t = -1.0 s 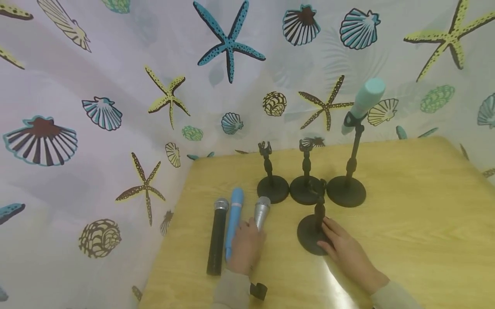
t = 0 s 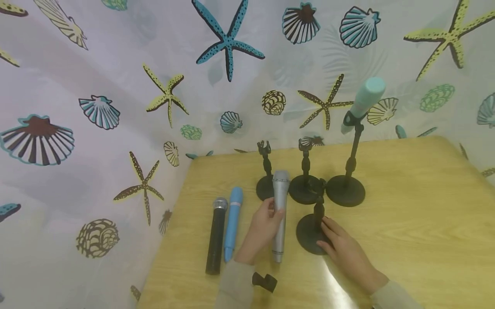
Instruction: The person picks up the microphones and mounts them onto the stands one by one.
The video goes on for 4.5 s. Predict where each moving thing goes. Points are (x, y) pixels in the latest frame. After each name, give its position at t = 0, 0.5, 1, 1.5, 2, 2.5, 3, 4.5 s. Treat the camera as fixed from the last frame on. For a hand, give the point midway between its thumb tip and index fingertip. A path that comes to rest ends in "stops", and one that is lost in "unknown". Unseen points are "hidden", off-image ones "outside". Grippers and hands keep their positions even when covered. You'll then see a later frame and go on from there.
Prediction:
silver microphone: (280, 215) (293, 181) (309, 162) (320, 169) (319, 173) (317, 173) (318, 172) (319, 181)
left hand: (280, 200) (293, 179) (307, 165) (318, 171) (312, 178) (314, 181) (316, 182) (311, 185)

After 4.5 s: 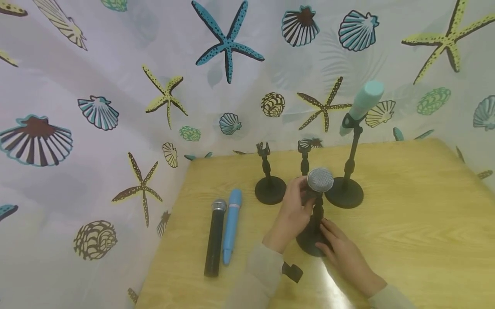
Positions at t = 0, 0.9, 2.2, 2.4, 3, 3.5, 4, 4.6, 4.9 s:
silver microphone: (318, 183) (319, 182) (319, 182) (319, 182) (319, 182) (319, 182) (319, 182) (319, 169) (319, 161)
left hand: (310, 186) (319, 207) stops
right hand: (317, 230) (317, 231) (316, 231) (317, 230) (316, 231) (321, 206) (317, 198) (317, 188) (318, 182)

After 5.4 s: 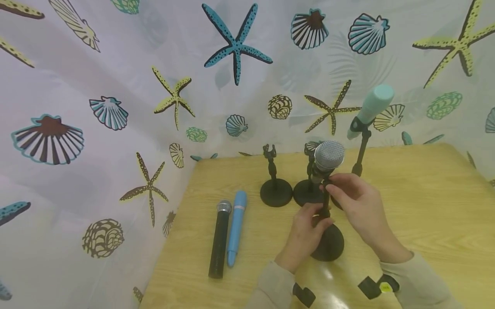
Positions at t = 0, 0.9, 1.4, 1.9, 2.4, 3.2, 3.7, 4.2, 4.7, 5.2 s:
left hand: (329, 211) (324, 210) (325, 211) (326, 210) (324, 210) (325, 210) (324, 210) (325, 209) (325, 210) (316, 228)
right hand: (326, 182) (327, 179) (326, 180) (326, 180) (325, 180) (329, 185) (334, 209) (319, 235) stops

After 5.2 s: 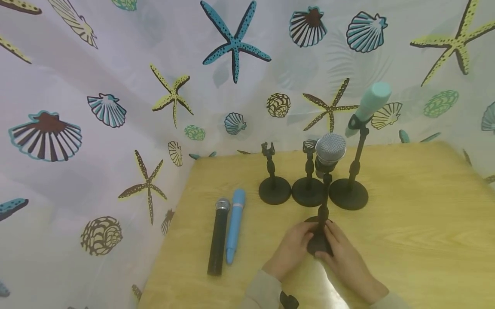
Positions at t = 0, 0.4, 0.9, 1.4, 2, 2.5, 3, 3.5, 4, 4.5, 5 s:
silver microphone: (329, 154) (329, 154) (329, 154) (329, 154) (329, 153) (330, 154) (329, 157) (329, 156) (328, 156) (354, 151) (368, 150)
black microphone stand: (324, 207) (324, 207) (324, 207) (324, 207) (324, 206) (324, 206) (324, 207) (325, 206) (325, 207) (343, 206) (353, 205)
left hand: (314, 225) (315, 232) (314, 234) (313, 233) (314, 233) (314, 232) (314, 233) (314, 232) (316, 232) (331, 232) (339, 232)
right hand: (318, 235) (319, 236) (320, 236) (322, 209) (316, 174) (316, 172) (317, 173) (323, 225) (322, 234) (337, 231) (344, 230)

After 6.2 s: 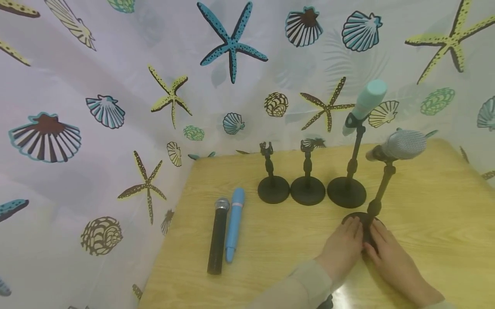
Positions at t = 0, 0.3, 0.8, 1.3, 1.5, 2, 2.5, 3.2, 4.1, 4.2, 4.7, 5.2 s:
silver microphone: (394, 148) (407, 142) (420, 133) (425, 122) (425, 121) (425, 116) stops
black microphone stand: (376, 203) (386, 199) (397, 190) (403, 179) (403, 179) (404, 173) stops
black microphone stand: (308, 168) (308, 168) (308, 168) (308, 168) (308, 168) (308, 168) (308, 168) (307, 169) (310, 174) (311, 177) (315, 188) (319, 201)
left hand: (357, 232) (365, 226) (375, 217) (381, 209) (379, 209) (376, 212) (336, 200) (302, 193) (303, 199) (304, 200) (306, 210) (308, 220)
right hand: (363, 229) (372, 224) (383, 219) (388, 208) (389, 206) (389, 202) (361, 205) (314, 196) (313, 201) (314, 203) (317, 213) (319, 225)

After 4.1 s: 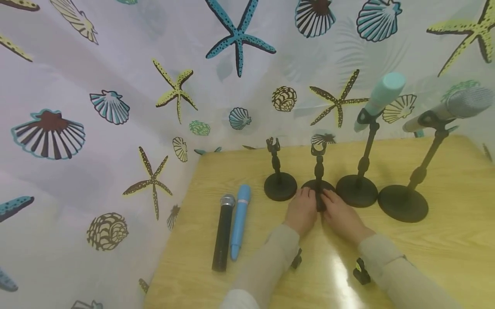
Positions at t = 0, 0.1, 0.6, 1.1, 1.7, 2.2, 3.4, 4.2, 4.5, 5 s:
black microphone stand: (319, 173) (320, 175) (324, 187) (328, 200) (329, 208) (329, 210) (330, 209) (329, 214) (329, 214) (326, 219)
blue microphone: (240, 221) (240, 221) (240, 221) (240, 221) (240, 221) (240, 221) (243, 216) (264, 230) (269, 224) (285, 213)
left hand: (311, 198) (311, 199) (314, 209) (315, 219) (318, 225) (305, 215) (248, 213) (266, 216) (271, 208) (286, 199)
right hand: (321, 199) (322, 202) (325, 213) (327, 225) (328, 225) (329, 228) (330, 228) (330, 234) (330, 234) (328, 239)

